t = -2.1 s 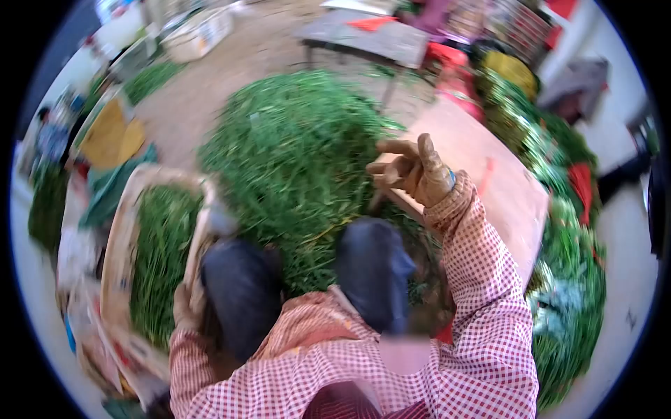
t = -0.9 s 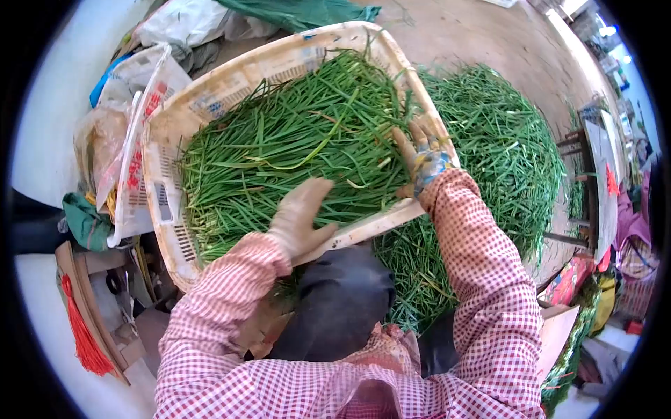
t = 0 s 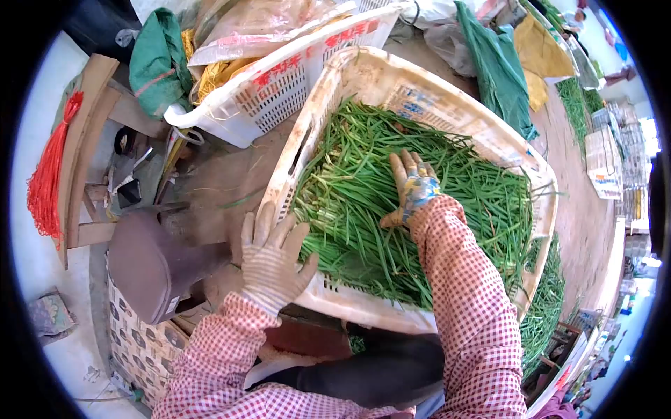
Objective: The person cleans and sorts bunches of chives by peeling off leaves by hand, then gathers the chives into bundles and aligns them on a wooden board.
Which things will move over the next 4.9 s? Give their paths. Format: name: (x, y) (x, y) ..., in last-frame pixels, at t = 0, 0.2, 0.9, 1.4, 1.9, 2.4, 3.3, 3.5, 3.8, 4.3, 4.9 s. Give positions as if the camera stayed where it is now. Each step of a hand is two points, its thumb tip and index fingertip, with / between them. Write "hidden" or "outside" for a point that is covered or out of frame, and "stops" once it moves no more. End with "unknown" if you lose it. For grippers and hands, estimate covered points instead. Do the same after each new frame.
bunch of green chives: (372, 194) (367, 193) (369, 197) (424, 176) (403, 211) (418, 201) (440, 250) (442, 263) (478, 265) (577, 376) outside
left hand: (310, 255)/(300, 226) (313, 257)/(304, 227) (316, 254)/(308, 229) (362, 184)/(351, 175) (360, 157)/(394, 168) (381, 163)/(424, 165) (454, 247)/(468, 248) (434, 277)/(444, 264) (426, 257)/(433, 215) (407, 267)/(412, 213) outside
right hand: (389, 221)/(398, 155) (382, 217)/(391, 162) (387, 220)/(395, 176) (415, 204)/(427, 172) (429, 256)/(448, 196) (401, 234)/(436, 152) (424, 261)/(435, 205) (427, 272)/(427, 226) (458, 260)/(468, 234) unknown

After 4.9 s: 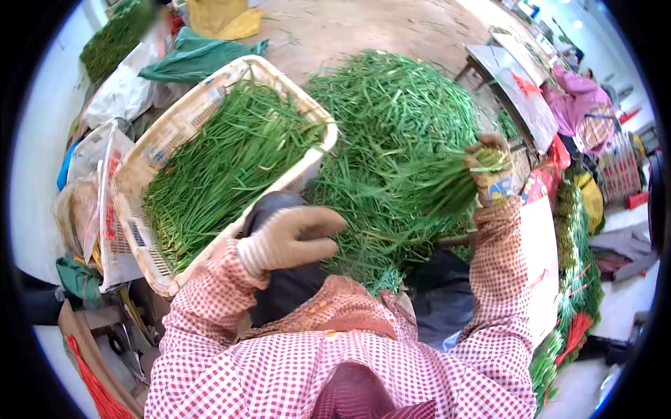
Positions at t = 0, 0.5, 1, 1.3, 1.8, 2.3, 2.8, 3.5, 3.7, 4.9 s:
bunch of green chives: (440, 180) (434, 213) (434, 168) (534, 168) (577, 217) (564, 182) (426, 220) (367, 259) stops
left hand: (330, 251)/(338, 225) (375, 176)/(441, 196) (431, 172)/(449, 166) (521, 223)/(538, 188) (573, 223)/(574, 223) (511, 211)/(514, 183) (428, 215)/(432, 218) (338, 310)/(353, 283) (337, 318)/(356, 289) (360, 309)/(355, 267)
right hand: (469, 153)/(484, 134) (394, 303)/(385, 289) (482, 259)/(501, 181) (553, 177)/(518, 152) (564, 230)/(558, 221) (566, 175)/(543, 164) (385, 264)/(382, 252) (469, 230)/(450, 211) (472, 207)/(460, 205) (451, 217)/(453, 209)

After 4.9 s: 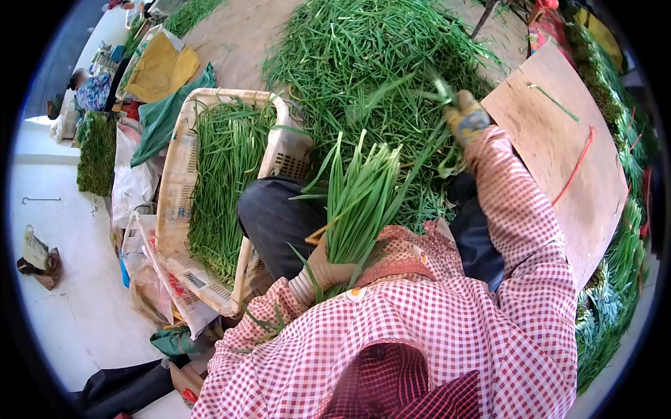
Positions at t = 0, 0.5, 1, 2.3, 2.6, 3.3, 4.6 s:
bunch of green chives: (356, 215) (365, 224) (364, 223) (361, 234) (370, 225) (347, 208) (343, 222)
single loose chive stalk: (555, 102) (555, 102) (555, 102) (555, 102) (555, 102) (542, 82) (540, 78)
left hand: (366, 265)/(354, 221) (371, 276)/(362, 221) (367, 275)/(357, 231) (363, 277)/(353, 232) (367, 282)/(359, 229) (329, 284)/(341, 245) (330, 280)/(326, 235)
right hand: (444, 116)/(443, 107) (376, 201)/(378, 175) (400, 147)/(401, 144) (377, 222)/(370, 201) (368, 215)/(359, 202) (520, 79)/(524, 75) (428, 120)/(424, 115)

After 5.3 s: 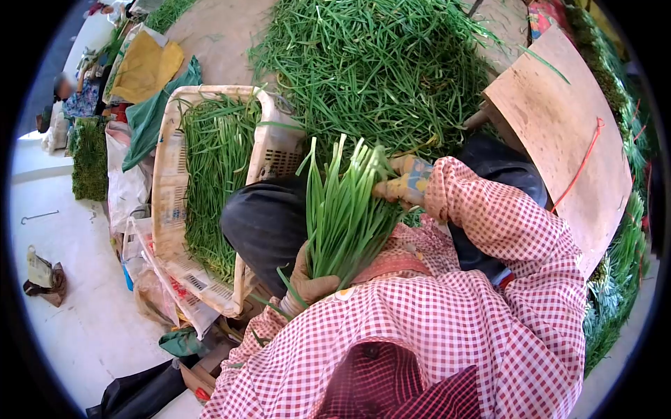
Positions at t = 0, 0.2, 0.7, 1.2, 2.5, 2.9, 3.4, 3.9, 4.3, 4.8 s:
bunch of green chives: (341, 222) (341, 220) (358, 219) (364, 225) (334, 224) (341, 227) (343, 226) (339, 225) (339, 223) (343, 227)
left hand: (338, 280)/(322, 232) (335, 278)/(322, 229) (346, 279)/(328, 237) (348, 279)/(336, 234) (313, 284)/(328, 247) (329, 288)/(332, 238) (334, 289)/(328, 240) (326, 288)/(319, 242) (330, 287)/(322, 239) (332, 288)/(320, 238)
right hand: (372, 190)/(373, 179) (381, 161)/(380, 153) (373, 155)/(371, 148) (375, 172)/(369, 174) (422, 82)/(415, 83) (386, 195)/(387, 177) (379, 195)/(380, 173) (404, 87)/(402, 88) (378, 181)/(373, 151) (370, 173)/(373, 161)

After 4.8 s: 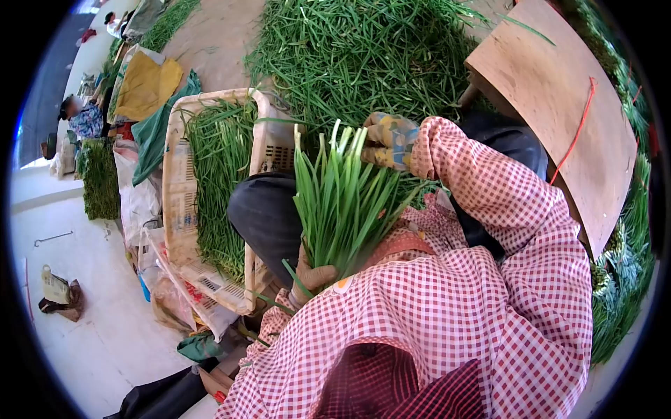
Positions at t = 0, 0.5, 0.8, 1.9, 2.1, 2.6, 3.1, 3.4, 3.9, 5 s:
bunch of green chives: (341, 209) (309, 213) (316, 206) (323, 203) (321, 202) (330, 205) (344, 201) (335, 194) (361, 182) (362, 194)
left hand: (334, 271)/(321, 223) (308, 278)/(312, 237) (311, 274)/(312, 228) (307, 252)/(343, 220) (307, 247)/(342, 214) (313, 256)/(347, 217) (321, 259)/(353, 209) (332, 256)/(332, 190) (359, 244)/(322, 181) (362, 246)/(361, 194)
right hand: (362, 154)/(366, 143) (413, 116)/(410, 101) (371, 179)/(365, 136) (419, 98)/(417, 104) (399, 172)/(395, 154) (383, 186)/(365, 167) (415, 174)/(413, 166) (455, 162)/(402, 112) (394, 131)/(382, 93) (385, 178)/(374, 143)

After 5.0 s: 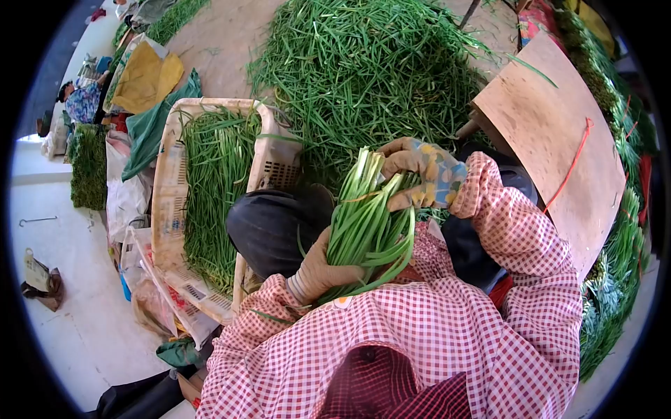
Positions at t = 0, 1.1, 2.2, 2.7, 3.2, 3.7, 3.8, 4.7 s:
bunch of green chives: (367, 225) (364, 220) (333, 210) (372, 223) (397, 248) (418, 173) (402, 155) (330, 165)
left hand: (364, 275)/(363, 223) (362, 257)/(361, 219) (313, 256)/(338, 221) (367, 279)/(352, 224) (385, 294)/(381, 233) (237, 228)/(215, 158) (198, 195)/(169, 165) (335, 201)/(372, 197)
right hand: (391, 214)/(382, 177) (371, 173)/(370, 165) (414, 181)/(381, 149) (392, 185)/(398, 109) (421, 229)/(416, 179) (515, 57)/(517, 42) (504, 43)/(512, 34) (349, 269)/(338, 240)

